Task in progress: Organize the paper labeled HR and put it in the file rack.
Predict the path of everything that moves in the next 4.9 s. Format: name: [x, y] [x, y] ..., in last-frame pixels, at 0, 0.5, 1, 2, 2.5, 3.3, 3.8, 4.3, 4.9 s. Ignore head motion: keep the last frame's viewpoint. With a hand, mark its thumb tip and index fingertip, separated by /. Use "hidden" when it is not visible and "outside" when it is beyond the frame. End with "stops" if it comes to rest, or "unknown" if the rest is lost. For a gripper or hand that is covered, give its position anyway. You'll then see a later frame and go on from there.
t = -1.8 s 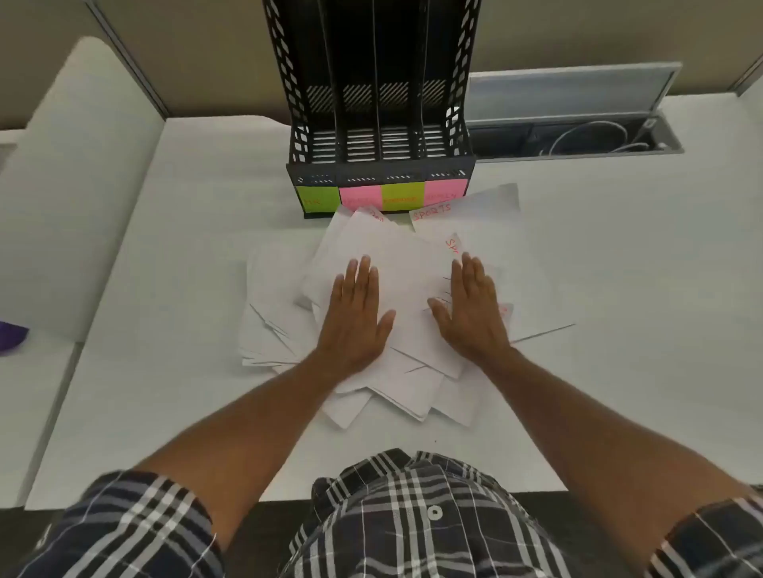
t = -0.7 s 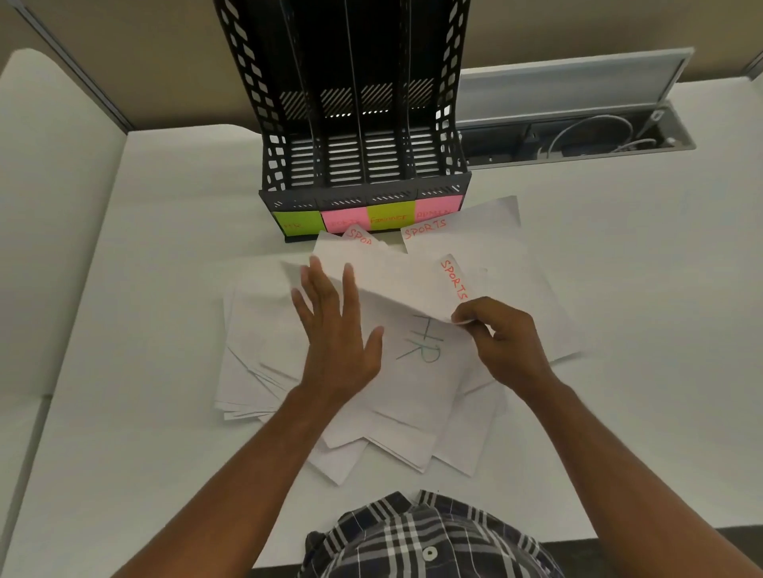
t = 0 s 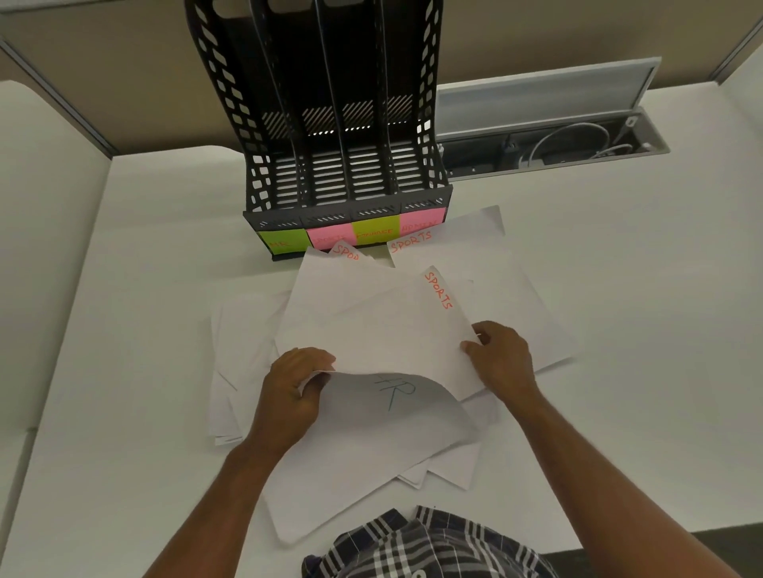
stack of white papers labeled HR: [364, 443] [364, 431] [356, 427] [365, 438] [365, 443] [364, 417] [375, 403] [383, 404] [391, 392]
left hand: [323, 375]/[331, 369] [318, 370]/[323, 362] [315, 370]/[320, 364] [311, 376]/[315, 380] [327, 378]/[314, 378] [299, 375]/[303, 373] [334, 359]/[334, 350] [349, 350]/[357, 350] [337, 353]/[349, 358]
right hand: [468, 339]/[469, 332] [448, 354]/[437, 352] [509, 268]/[507, 261] [478, 332]/[476, 333] [473, 291]/[468, 285] [489, 244]/[484, 238] [446, 308]/[444, 301] [441, 320]/[449, 324] [455, 309]/[448, 308]

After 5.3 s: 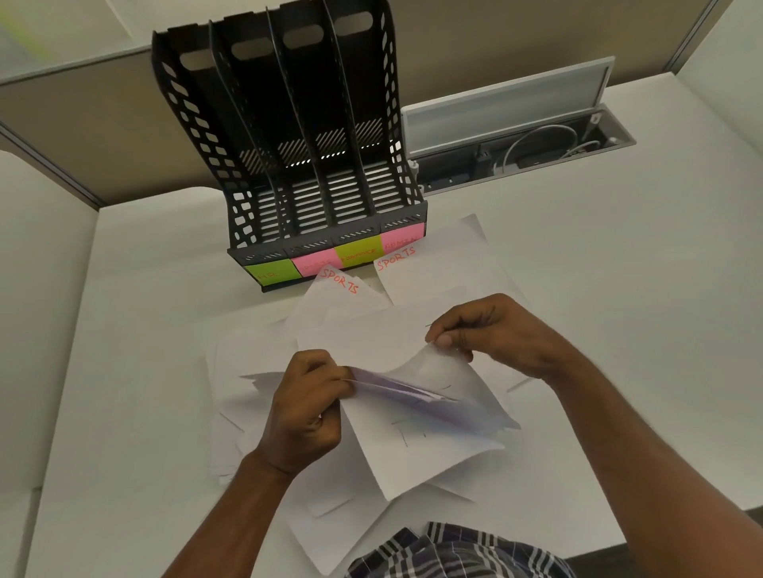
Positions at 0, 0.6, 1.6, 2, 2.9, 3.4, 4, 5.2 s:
stack of white papers labeled HR: [399, 423] [388, 429] [369, 348] [350, 261] [394, 403] [404, 396] [424, 390] [414, 392]
left hand: [334, 378]/[348, 386] [339, 379]/[348, 365] [308, 329]/[290, 307] [314, 326]/[281, 297] [318, 382]/[321, 381] [313, 374]/[323, 376] [309, 373]/[296, 364] [314, 365]/[315, 357]
right hand: [442, 334]/[430, 332] [431, 313]/[431, 316] [408, 321]/[410, 310] [402, 295]/[413, 268] [442, 366]/[437, 370] [453, 360]/[452, 357] [494, 349]/[494, 340] [471, 355]/[468, 348]

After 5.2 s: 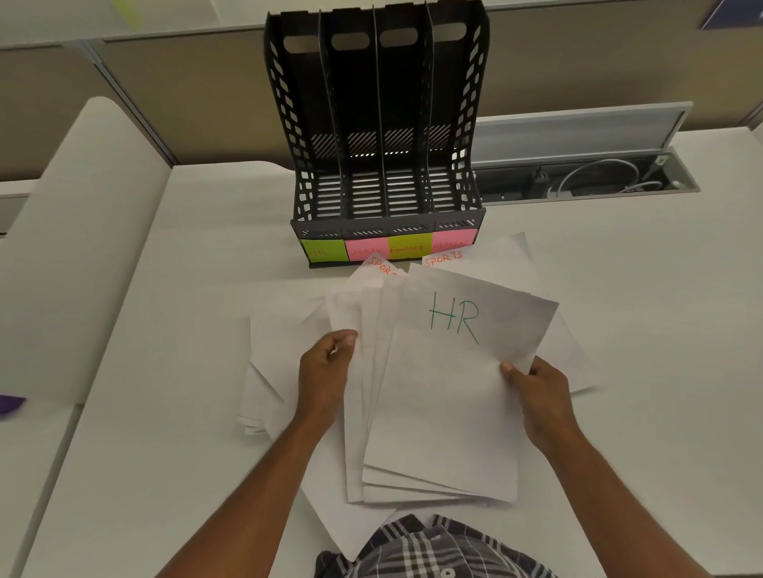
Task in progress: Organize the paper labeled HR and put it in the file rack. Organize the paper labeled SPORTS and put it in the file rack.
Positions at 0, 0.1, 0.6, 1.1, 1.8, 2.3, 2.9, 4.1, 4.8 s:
stack of white papers labeled HR: [441, 387] [436, 387] [445, 381] [446, 378] [417, 380] [410, 297] [392, 333] [309, 132] [302, 153]
stack of white papers labeled SPORTS: [387, 419] [387, 419] [387, 419] [387, 419] [387, 419] [387, 419] [387, 419] [387, 419] [403, 417]
left hand: [352, 342]/[355, 334] [358, 343]/[364, 349] [354, 334]/[357, 326] [345, 332]/[345, 330] [366, 344]/[359, 312] [351, 304]/[326, 271] [357, 348]/[341, 325] [308, 149]/[318, 141] [378, 383]/[369, 349]
right hand: [502, 364]/[499, 357] [496, 364]/[493, 357] [506, 359]/[505, 352] [523, 350]/[523, 347] [466, 337]/[470, 327] [461, 314]/[476, 283] [426, 336]/[434, 312] [332, 194]/[330, 208] [488, 387]/[494, 374]

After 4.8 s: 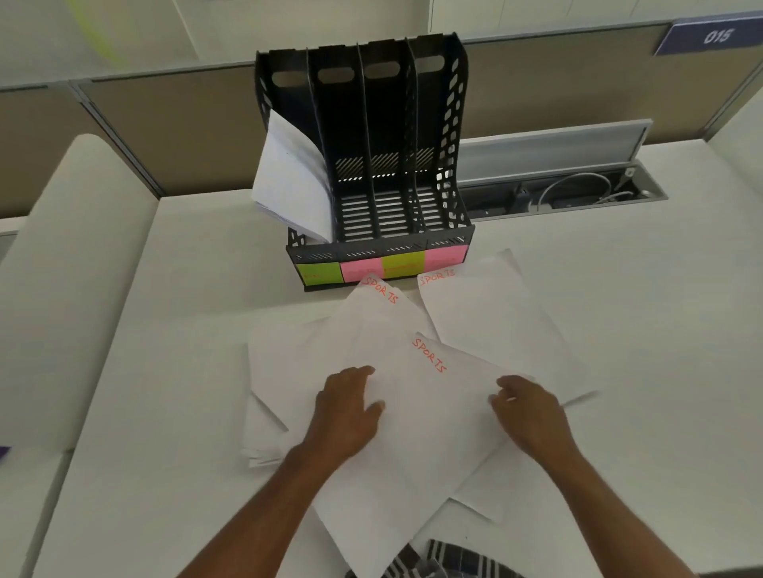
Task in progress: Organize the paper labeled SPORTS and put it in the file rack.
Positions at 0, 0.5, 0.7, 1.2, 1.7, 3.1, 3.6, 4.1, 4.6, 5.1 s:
stack of white papers labeled SPORTS: [411, 435] [397, 455] [399, 458] [405, 440] [393, 425] [403, 412] [422, 383] [445, 393] stops
left hand: [382, 403]/[370, 369] [366, 394]/[362, 362] [356, 391]/[360, 389] [392, 401]/[384, 391] [341, 375]/[335, 345] [353, 366]/[360, 355] [365, 338]/[363, 323] [346, 338]/[332, 315] [342, 335]/[339, 317] [339, 340]/[335, 329]
right hand: [491, 399]/[495, 385] [467, 410]/[467, 416] [491, 387]/[484, 389] [479, 376]/[465, 371] [450, 385]/[468, 346] [446, 370]/[447, 369] [470, 377]/[461, 364] [496, 397]/[490, 386] stops

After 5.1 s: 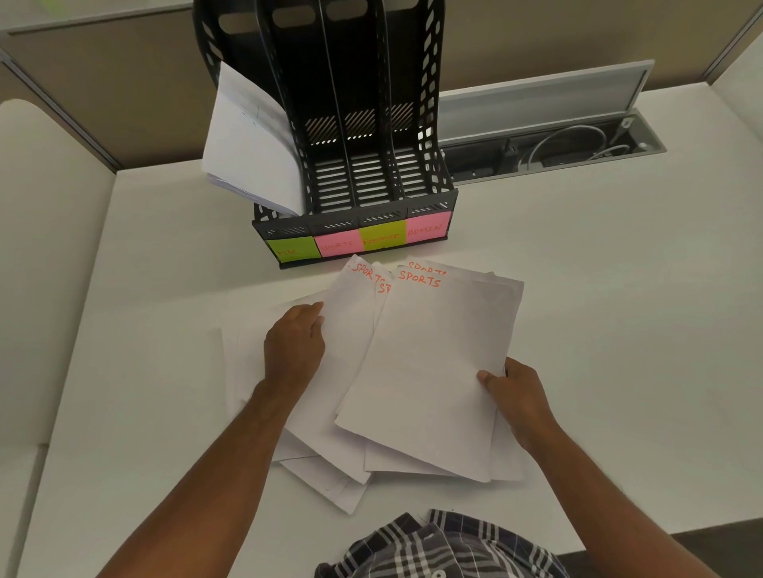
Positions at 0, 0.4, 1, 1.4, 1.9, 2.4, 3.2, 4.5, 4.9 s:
stack of white papers labeled SPORTS: [429, 372] [428, 369] [427, 386] [407, 396] [394, 272] [394, 295] [406, 389] [415, 380] [410, 380]
left hand: [318, 320]/[314, 309] [329, 331]/[333, 335] [337, 360]/[336, 341] [359, 357]/[350, 338] [347, 281]/[333, 257] [358, 325]/[334, 300] [334, 361]/[342, 360] [331, 359]/[312, 322] [338, 344]/[345, 347]
right hand: [483, 372]/[480, 360] [497, 367]/[496, 354] [484, 386]/[477, 371] [451, 385]/[453, 364] [437, 282]/[440, 280] [420, 301]/[430, 290] [457, 352]/[454, 352] [470, 350]/[468, 341] [465, 349]/[463, 336]

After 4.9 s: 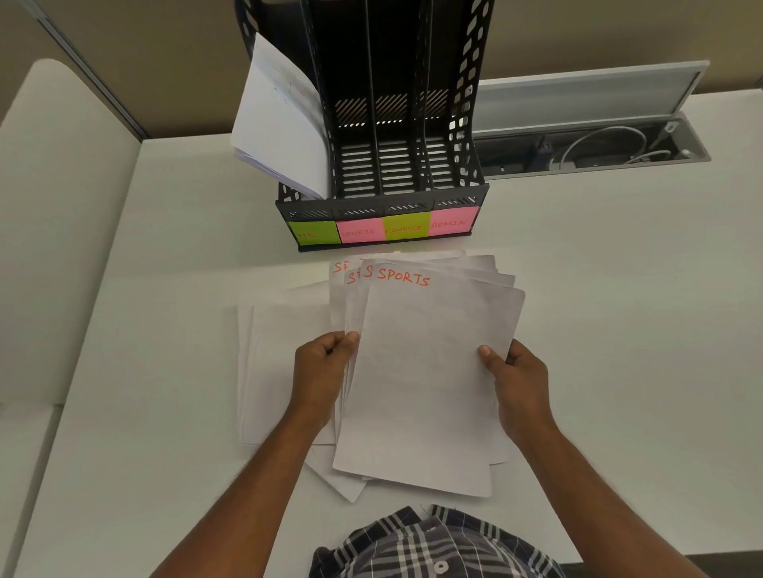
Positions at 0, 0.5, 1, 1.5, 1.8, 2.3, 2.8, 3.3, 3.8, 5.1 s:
stack of white papers labeled SPORTS: [423, 375] [431, 366] [421, 373] [431, 378] [429, 378] [423, 387] [423, 380] [419, 355] [394, 261] [338, 46]
left hand: [353, 332]/[360, 336] [341, 331]/[333, 323] [352, 325]/[357, 328] [344, 329]/[324, 307] [346, 324]/[354, 328] [347, 322]/[358, 323] [356, 334]/[352, 312] [374, 333]/[374, 318] [366, 300]/[341, 276] [350, 77]/[353, 77]
right hand: [481, 348]/[480, 335] [496, 344]/[498, 336] [481, 345]/[481, 334] [495, 342]/[494, 334] [484, 342]/[482, 335] [475, 348]/[475, 348] [469, 340]/[493, 316] [452, 315]/[450, 309] [440, 289]/[449, 277] [380, 139]/[373, 131]

